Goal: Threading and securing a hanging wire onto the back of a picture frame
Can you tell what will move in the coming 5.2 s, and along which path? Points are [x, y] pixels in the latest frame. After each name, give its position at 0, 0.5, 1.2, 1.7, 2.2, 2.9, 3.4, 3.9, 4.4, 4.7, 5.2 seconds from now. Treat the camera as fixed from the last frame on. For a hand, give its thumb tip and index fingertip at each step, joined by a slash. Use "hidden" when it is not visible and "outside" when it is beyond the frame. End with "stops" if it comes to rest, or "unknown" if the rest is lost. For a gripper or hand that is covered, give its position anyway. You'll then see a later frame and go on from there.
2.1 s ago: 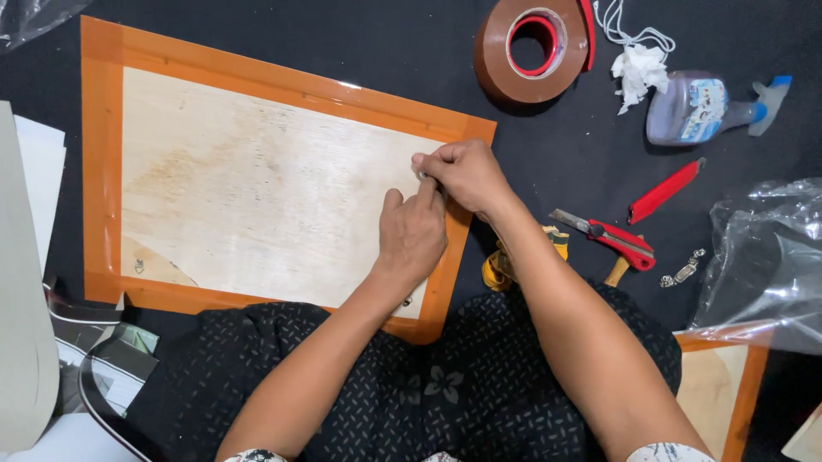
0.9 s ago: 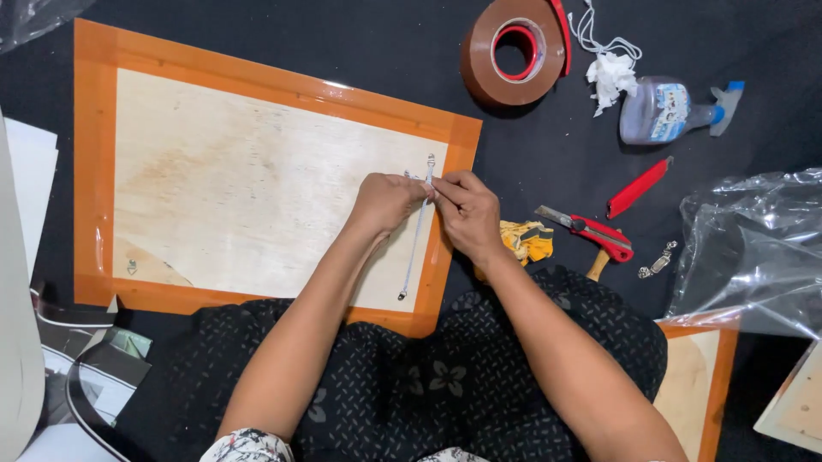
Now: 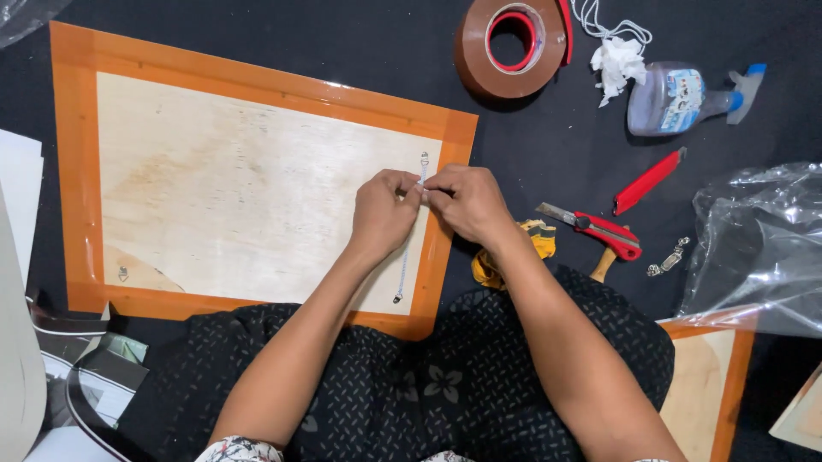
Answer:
white hanging cord: [420, 205] [426, 188] [422, 183] [420, 180] [422, 183] [423, 218] [418, 222] [412, 222] [424, 181] [424, 175] [434, 213]
left hand: [415, 188]/[421, 195] [417, 194]/[420, 192] [415, 201]/[420, 211] [417, 190]/[418, 186] [416, 187]/[415, 187] [422, 191]/[420, 191] [423, 192]/[421, 194] [417, 187]/[419, 194] [421, 195]/[418, 200] [421, 189]/[419, 199] [425, 153]/[433, 149]
right hand: [432, 190]/[417, 187] [444, 177]/[440, 191] [407, 160]/[414, 174] [451, 166]/[446, 176] [460, 191]/[458, 199] [467, 205]/[462, 215] [440, 183]/[428, 179] [441, 181]/[444, 175] [428, 177]/[430, 176] [423, 174]/[427, 171] [438, 165]/[440, 161]

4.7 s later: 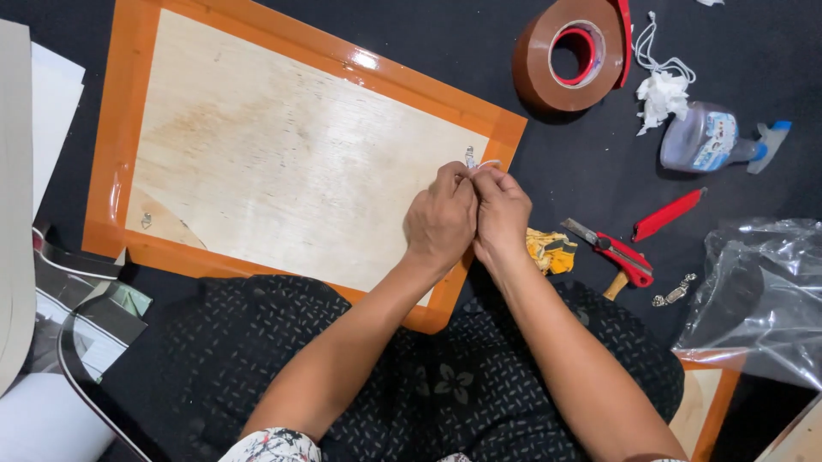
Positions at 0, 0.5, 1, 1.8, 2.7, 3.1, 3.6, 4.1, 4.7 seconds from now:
white hanging cord: [473, 171] [473, 211] [473, 202] [474, 208] [475, 208] [476, 209] [477, 210] [489, 226] [487, 227]
left hand: [471, 184]/[466, 193] [474, 151]/[481, 148] [485, 152]/[487, 157] [487, 149]/[487, 148] [489, 148]/[483, 149] [490, 144]/[490, 146] [488, 159]/[479, 157] [478, 159]/[474, 157] [484, 142]/[471, 140]
right hand: [471, 170]/[473, 169] [487, 164]/[490, 160] [494, 162]/[490, 160] [492, 160]/[495, 158] [487, 157]/[491, 155] [494, 157]/[489, 156] [493, 165]/[489, 158] [493, 157]/[491, 156] [491, 171]/[486, 180]

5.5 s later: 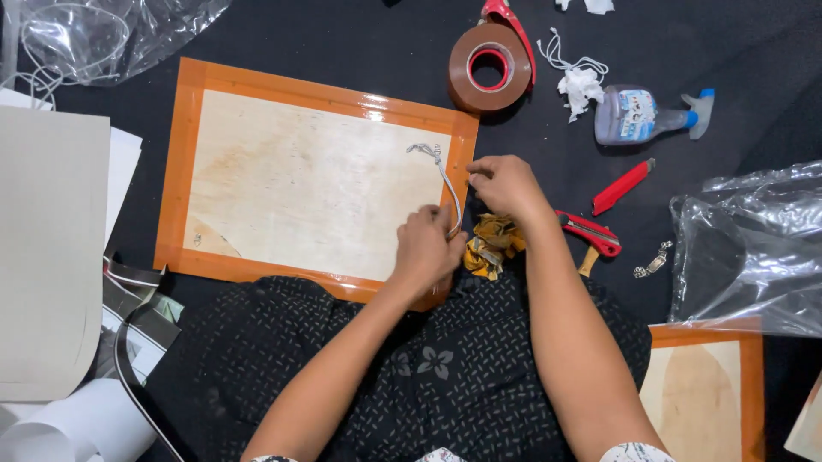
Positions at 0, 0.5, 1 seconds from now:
left hand: [463, 237]/[448, 208] [484, 242]/[453, 233] [290, 200]/[250, 177]
right hand: [480, 175]/[472, 168] [473, 170]/[472, 185] [436, 211]/[471, 198]

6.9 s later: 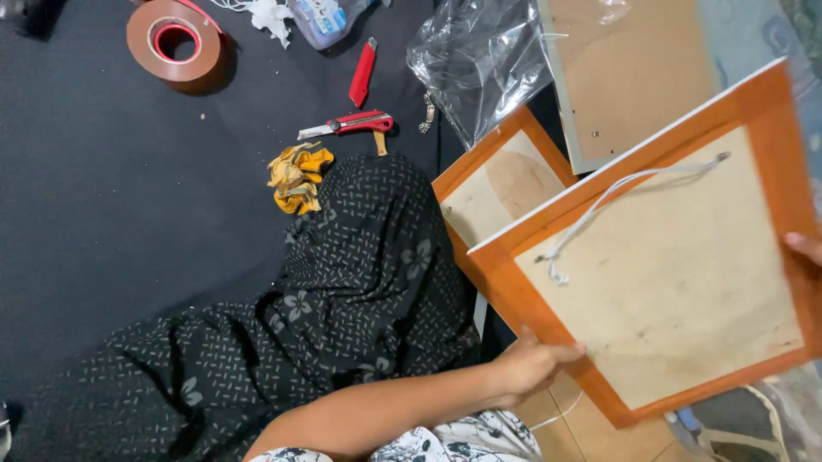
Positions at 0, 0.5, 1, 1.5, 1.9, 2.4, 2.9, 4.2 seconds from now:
orange-edged picture frame: [668, 263] [599, 323] [583, 324] [550, 257] [533, 246] [528, 250] [526, 250] hidden
left hand: [583, 342]/[553, 330] [583, 377]/[564, 383] [576, 372]/[590, 374] [534, 298]/[515, 300] [506, 282]/[498, 279] [508, 282]/[484, 288] [514, 285]/[490, 291] outside

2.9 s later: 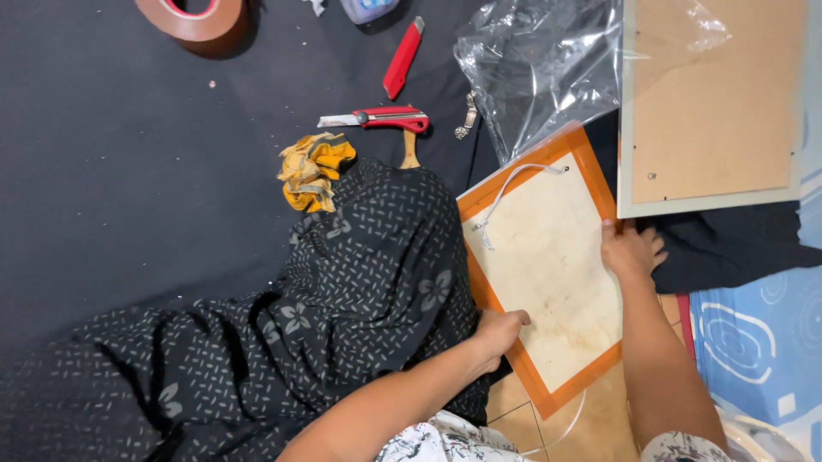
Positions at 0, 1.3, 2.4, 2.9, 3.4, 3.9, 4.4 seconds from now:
orange-edged picture frame: [546, 269] hidden [563, 214] stops
left hand: [533, 316]/[504, 314] outside [297, 163]/[264, 130] [298, 167]/[278, 146] [299, 175]/[274, 148] [247, 204]/[210, 170] outside
right hand: [601, 217]/[622, 228] [109, 376]/[133, 338] outside unknown

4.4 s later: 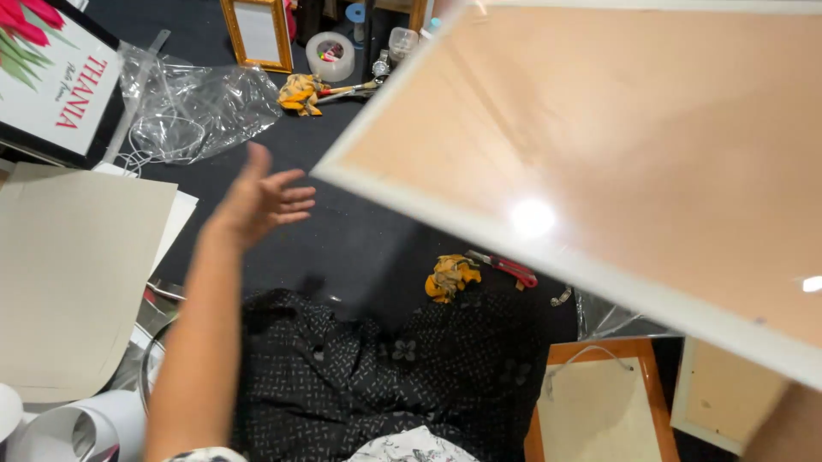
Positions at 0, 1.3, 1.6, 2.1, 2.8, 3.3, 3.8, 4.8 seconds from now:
white picture frame with tulip print: [604, 160] [302, 211] [337, 207] [345, 203] [338, 208] stops
brown tape roll on red dispenser: hidden [450, 158] [481, 154] stops
red utility knife with exposed blade: [506, 267] [506, 267] [506, 267] [506, 267] [506, 267] [508, 263] [497, 259] [443, 203]
left hand: [245, 140]/[302, 173] [194, 212]/[186, 239] [237, 208]/[225, 225] [244, 214]/[227, 218] [376, 281]/[376, 300] [352, 265]/[355, 275] [392, 289]/[388, 298] [405, 319]/[390, 315]
right hand: [794, 221]/[807, 234] [406, 177]/[422, 157] [436, 173]/[454, 158] [444, 196]/[447, 195] [461, 284]/[462, 262] [494, 286]/[508, 278] [508, 270]/[512, 256] [445, 216]/[448, 205]

